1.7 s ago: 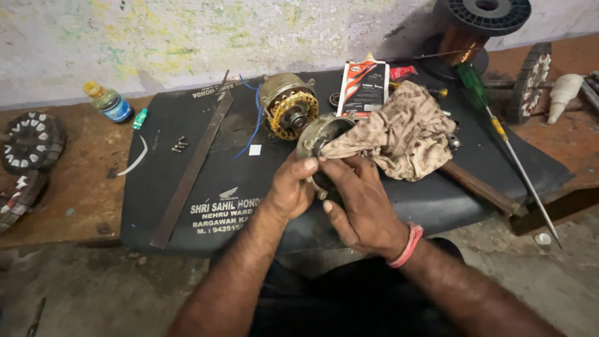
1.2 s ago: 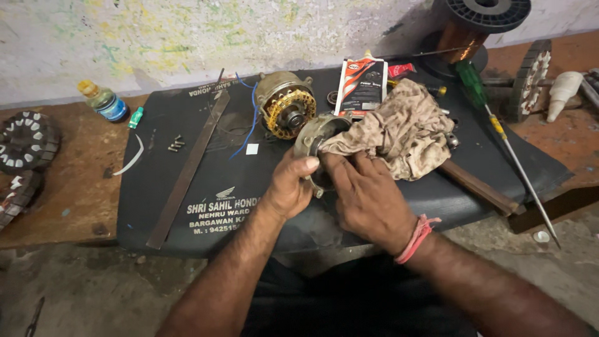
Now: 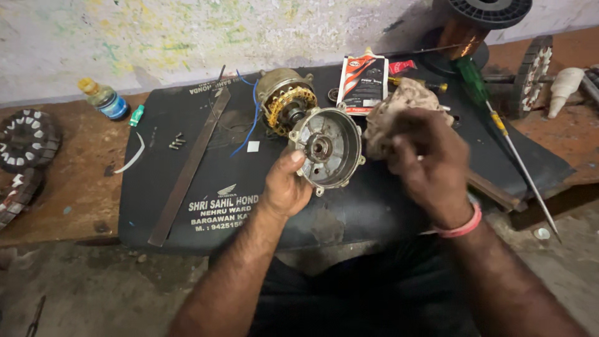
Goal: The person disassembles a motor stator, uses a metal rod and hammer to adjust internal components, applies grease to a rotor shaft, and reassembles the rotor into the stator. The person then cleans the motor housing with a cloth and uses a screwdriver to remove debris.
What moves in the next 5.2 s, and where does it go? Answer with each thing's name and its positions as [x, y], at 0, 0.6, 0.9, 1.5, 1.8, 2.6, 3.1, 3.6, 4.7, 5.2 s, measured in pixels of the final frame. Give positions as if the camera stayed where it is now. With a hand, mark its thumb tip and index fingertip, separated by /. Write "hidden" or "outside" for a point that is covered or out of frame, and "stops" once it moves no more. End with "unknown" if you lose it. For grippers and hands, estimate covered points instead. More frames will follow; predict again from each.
dirty beige cloth: [402, 110] [402, 110] [402, 110] [382, 124] [380, 116] [387, 120] [389, 119] [390, 119] [439, 89] [454, 76]
left hand: [298, 154]/[324, 131] [295, 156]/[322, 130] [298, 157]/[324, 129] [309, 160]/[331, 128] [311, 158]/[331, 127] [325, 175]/[330, 118] [308, 159]/[329, 127] [312, 161]/[332, 131] [303, 150]/[327, 124] [311, 154]/[332, 125]
right hand: [400, 137]/[406, 119] [448, 139]/[464, 142] [458, 141]/[468, 140] [343, 180]/[327, 157] [349, 180]/[328, 148] [347, 156]/[345, 146] [333, 158]/[332, 146] [340, 173]/[323, 150] [505, 26]/[492, 22] [498, 17]/[497, 10]

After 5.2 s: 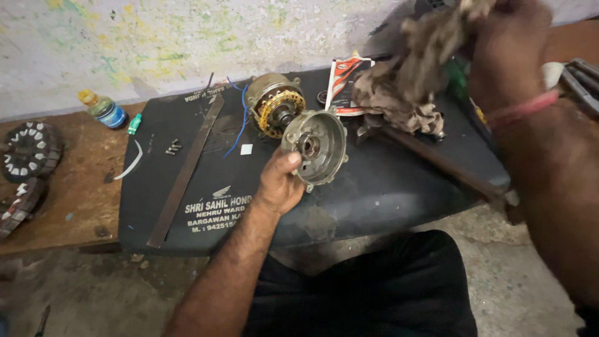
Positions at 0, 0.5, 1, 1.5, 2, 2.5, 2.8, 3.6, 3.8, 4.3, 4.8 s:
round metal motor housing cover: [314, 147] [317, 146] [317, 148] [317, 145] [314, 145] [347, 81] [357, 79] [348, 74] [352, 77] [351, 81] [349, 82]
dirty beige cloth: [416, 75] [387, 78] [369, 81] [313, 42] stops
yellow and black screwdriver: [383, 80] [383, 80] [383, 80] [383, 80] [448, 38] [432, 48] [440, 34] [455, 50] [441, 53] [420, 88] [405, 107]
left hand: [295, 154]/[315, 127] [296, 155]/[319, 131] [297, 155]/[318, 127] [294, 153]/[316, 127] [281, 143]/[306, 122] [314, 79]/[336, 64] [321, 72]/[342, 59] [317, 69]/[339, 60] [310, 65]/[342, 57] [315, 72]/[339, 66] [313, 73]/[339, 65]

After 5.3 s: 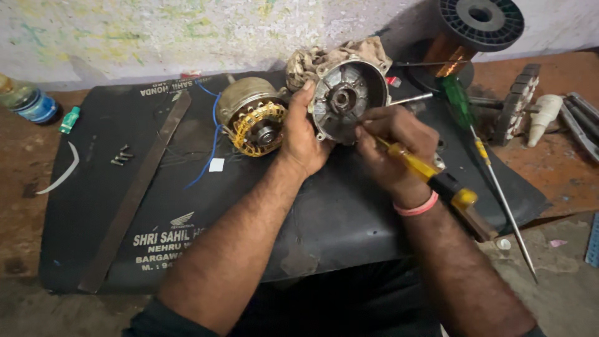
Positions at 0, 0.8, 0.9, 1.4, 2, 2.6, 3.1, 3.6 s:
round metal motor housing cover: [349, 99] [351, 102] [353, 103] [352, 103] [353, 104] [356, 104] stops
yellow and black screwdriver: [412, 162] [413, 167] [412, 166] [407, 167] [405, 169] [416, 167] [429, 157] [452, 126]
left hand: [309, 84]/[341, 79] [309, 80]/[344, 80] [310, 80]/[345, 80] [312, 82]/[344, 81] [315, 85]/[344, 82] [320, 88]/[348, 83] [333, 96]/[354, 86] [330, 98]/[352, 90]
right hand: [364, 128]/[376, 129] [363, 132]/[375, 134] [361, 129]/[373, 131] [361, 127]/[374, 129] [362, 130]/[374, 130] [367, 129]/[377, 130] [381, 114]/[392, 118] [383, 110]/[391, 118]

